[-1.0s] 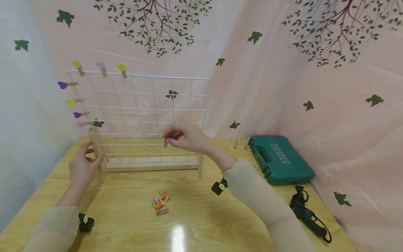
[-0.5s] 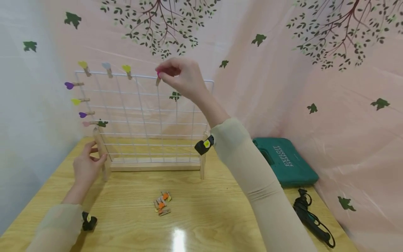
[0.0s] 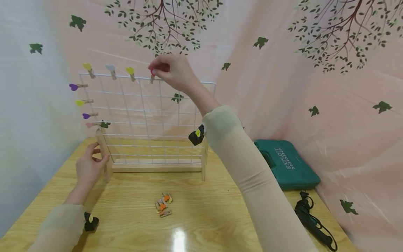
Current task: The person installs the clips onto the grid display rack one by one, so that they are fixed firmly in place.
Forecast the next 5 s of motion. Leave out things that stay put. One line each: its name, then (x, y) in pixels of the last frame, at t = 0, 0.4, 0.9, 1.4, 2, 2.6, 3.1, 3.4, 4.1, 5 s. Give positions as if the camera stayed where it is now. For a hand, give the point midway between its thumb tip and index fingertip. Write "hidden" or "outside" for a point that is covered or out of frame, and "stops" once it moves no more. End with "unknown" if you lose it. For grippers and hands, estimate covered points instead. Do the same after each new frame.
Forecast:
yellow heart clip: (170, 199) (170, 199) (170, 199) (170, 199) (171, 196) (180, 182) (175, 136) (178, 95) (174, 79) (174, 77)
right hand: (152, 71) (153, 70) (158, 146) (168, 195) (169, 199) (176, 183) (174, 135) (177, 90) (172, 70) (166, 123)

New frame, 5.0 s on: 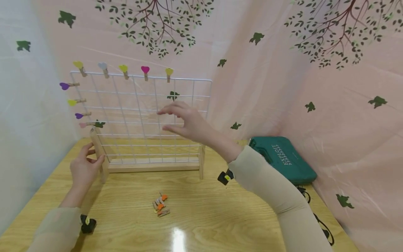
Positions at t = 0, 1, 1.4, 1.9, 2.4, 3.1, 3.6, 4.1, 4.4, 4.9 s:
orange heart clip: (164, 197) (164, 197) (167, 198) (170, 192) (180, 158) (190, 83) (186, 74) stops
right hand: (161, 122) (164, 199) (166, 199) (169, 194) (179, 160) (189, 77) (184, 67) (183, 67) (183, 80) (169, 166)

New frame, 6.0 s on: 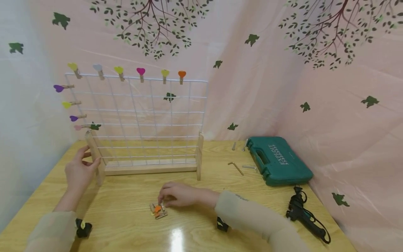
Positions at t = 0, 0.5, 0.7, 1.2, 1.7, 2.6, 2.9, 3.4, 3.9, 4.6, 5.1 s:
pale blue heart clip: (162, 204) (166, 204) (170, 199) (183, 169) (199, 103) (200, 79) stops
light orange heart clip: (161, 215) (161, 215) (161, 215) (161, 215) (161, 215) (161, 215) (161, 215) (161, 215) (161, 215) (165, 212) (168, 210)
right hand: (163, 204) (167, 204) (172, 197) (179, 172) (196, 99) (198, 75) (196, 73) (175, 135) (164, 205) (156, 219) (167, 214)

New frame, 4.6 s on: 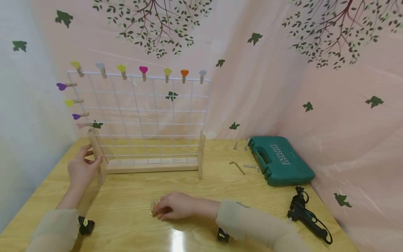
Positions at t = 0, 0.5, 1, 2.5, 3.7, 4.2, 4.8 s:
light orange heart clip: (167, 211) (169, 209) (186, 177) (210, 94) stops
right hand: (158, 218) (169, 212) (185, 178) (214, 93) (167, 184) (157, 209) (158, 207)

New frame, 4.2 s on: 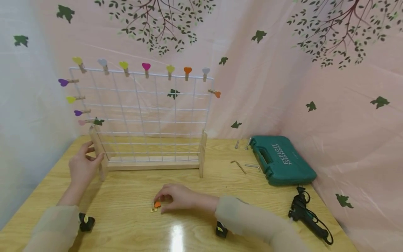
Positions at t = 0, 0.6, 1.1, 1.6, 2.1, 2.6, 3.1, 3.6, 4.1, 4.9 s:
orange heart clip: (157, 204) (162, 203) (175, 185) (206, 139) (221, 113) (214, 107) stops
right hand: (158, 207) (159, 205) (175, 186) (208, 139) (225, 114) (217, 107) (217, 104) (209, 129) (176, 176) (155, 214)

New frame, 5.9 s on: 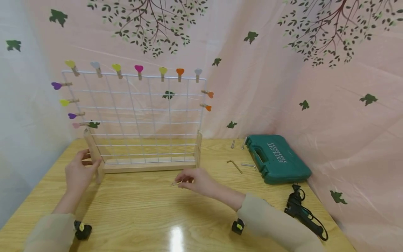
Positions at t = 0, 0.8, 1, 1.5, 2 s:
yellow heart clip: (177, 183) (209, 135) (209, 129) (207, 121) (204, 120)
right hand: (177, 184) (213, 135) (213, 129) (210, 121) (207, 120)

